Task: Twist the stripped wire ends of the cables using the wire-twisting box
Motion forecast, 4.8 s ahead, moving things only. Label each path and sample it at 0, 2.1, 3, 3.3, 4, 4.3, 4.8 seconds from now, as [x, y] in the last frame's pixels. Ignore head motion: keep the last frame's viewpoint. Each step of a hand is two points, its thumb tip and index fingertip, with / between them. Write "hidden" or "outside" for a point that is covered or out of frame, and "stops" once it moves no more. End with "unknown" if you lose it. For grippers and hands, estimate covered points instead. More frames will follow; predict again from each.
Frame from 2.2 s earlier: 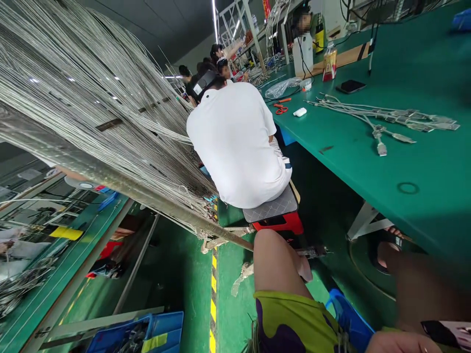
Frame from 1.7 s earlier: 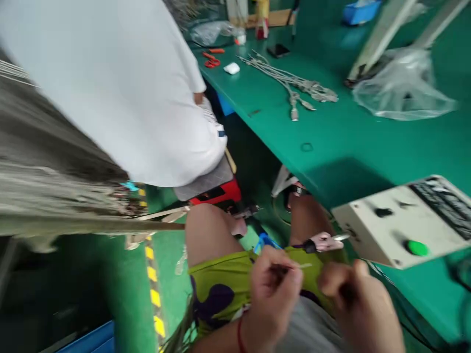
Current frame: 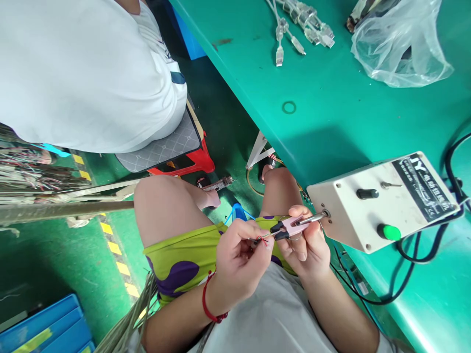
grey cable with stripped coloured wire ends: [256, 241] [242, 241] [277, 291] [279, 290] [283, 301] [284, 296] [277, 292]
left hand: [272, 235]/[265, 246] [247, 240]/[242, 243] [282, 286]/[287, 292] [289, 299]/[294, 297] [286, 302]/[302, 316] [285, 296]/[296, 301] [282, 298]/[287, 294]

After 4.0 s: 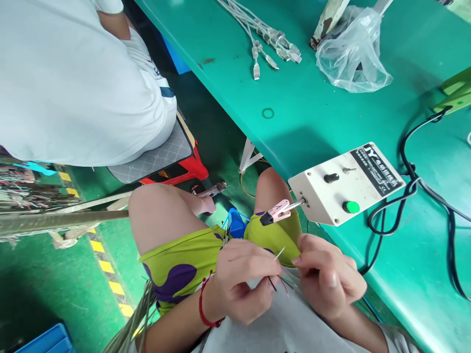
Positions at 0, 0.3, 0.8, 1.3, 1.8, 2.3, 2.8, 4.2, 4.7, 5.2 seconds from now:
grey cable with stripped coloured wire ends: [271, 275] [270, 268] [264, 264] [259, 262] [256, 264] [256, 262] [259, 263] [268, 281] [265, 279] [252, 258]
left hand: [275, 276]/[286, 282] [273, 271]/[281, 271] [268, 269]/[273, 267] [265, 269]/[268, 263] [259, 270]/[267, 262] [262, 264]/[261, 257] [265, 264]/[265, 257] unknown
right hand: [322, 268]/[289, 264] [284, 274]/[274, 263] [277, 272]/[265, 268] [267, 268]/[261, 262] [279, 256]/[264, 262] [263, 264]/[259, 257] [274, 256]/[262, 261] [289, 255]/[283, 296] [290, 234]/[284, 280] [267, 257]/[262, 252]

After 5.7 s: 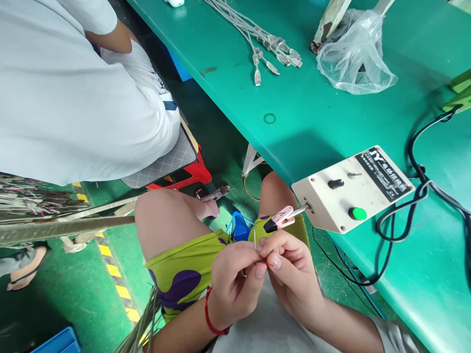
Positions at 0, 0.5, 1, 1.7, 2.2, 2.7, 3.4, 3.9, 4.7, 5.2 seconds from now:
grey cable with stripped coloured wire ends: [259, 260] [262, 262] [271, 269] [260, 268] [255, 260] [245, 238] [248, 236] [246, 239] [244, 242] [246, 239]
left hand: [263, 268]/[265, 258] [266, 266]/[270, 263] [270, 270]/[276, 268] [259, 270]/[264, 264] [263, 254]/[262, 258] [256, 234]/[253, 239] [261, 234]/[255, 238] [258, 239]/[255, 241] [254, 241]/[249, 242] [258, 237]/[253, 238]
right hand: [268, 257]/[264, 257] [273, 261]/[269, 262] [287, 251]/[276, 275] [265, 268]/[261, 261] [293, 226]/[275, 243] [298, 212]/[271, 213] [302, 217]/[271, 205] [291, 229]/[269, 229] [298, 218]/[271, 207] [296, 209]/[266, 211]

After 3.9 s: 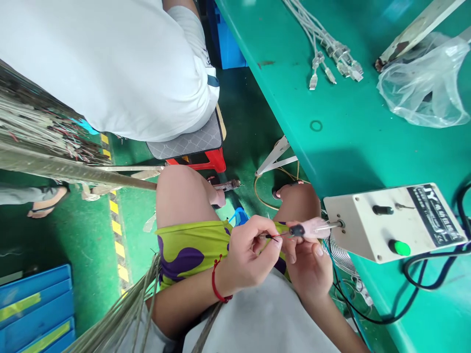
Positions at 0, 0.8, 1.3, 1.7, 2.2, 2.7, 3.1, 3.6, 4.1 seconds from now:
grey cable with stripped coloured wire ends: [268, 236] [268, 238] [270, 236] [272, 235] [275, 237] [276, 240] [276, 240] [272, 240] [264, 239]
right hand: [317, 240]/[290, 233] [334, 231]/[302, 213] [330, 222]/[295, 215] [328, 224]/[296, 220] [314, 245]/[283, 204] [303, 244]/[275, 224] [301, 241]/[277, 231] [287, 253]/[271, 230] [293, 245]/[279, 225]

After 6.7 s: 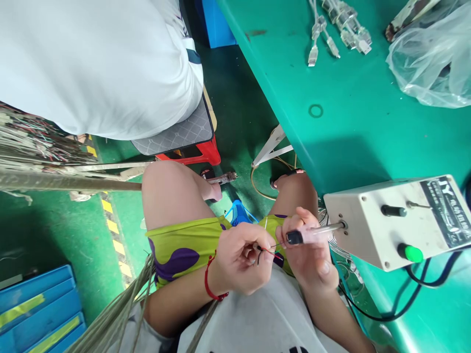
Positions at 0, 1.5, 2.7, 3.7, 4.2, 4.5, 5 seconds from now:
grey cable with stripped coloured wire ends: [261, 248] [267, 242] [283, 297] [277, 293] [277, 291] [278, 290] [273, 278]
left hand: [274, 250]/[269, 252] [280, 244]/[275, 247] [295, 290]/[304, 310] [293, 299]/[293, 310] [287, 295]/[292, 306] [288, 293]/[290, 304] [293, 296]/[280, 296]
right hand: [320, 260]/[299, 212] [317, 266]/[284, 210] [316, 307]/outside [303, 300]/[319, 348] [304, 300]/[316, 338] [304, 296]/[312, 334] [306, 293]/[319, 339]

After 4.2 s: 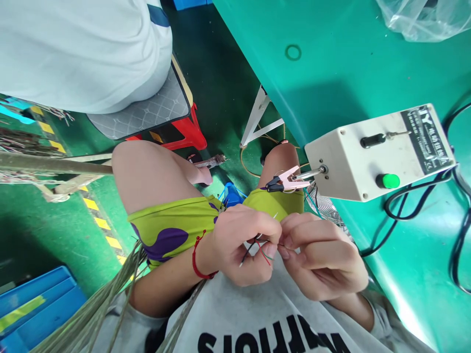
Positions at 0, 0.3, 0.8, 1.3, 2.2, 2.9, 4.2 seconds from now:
grey cable with stripped coloured wire ends: [258, 241] [259, 241] [252, 230] [248, 228] [256, 236] [255, 247] [251, 247]
left hand: [269, 244]/[272, 251] [270, 242]/[271, 250] [270, 238]/[260, 244] [272, 233]/[259, 243] [281, 241]/[261, 250] [274, 248]/[265, 258] [276, 244]/[259, 256]
right hand: [286, 246]/[294, 271] [285, 243]/[290, 269] [288, 240]/[297, 272] [276, 235]/[279, 232] [274, 240]/[280, 246] [270, 247]/[277, 254] [274, 266]/[289, 250]

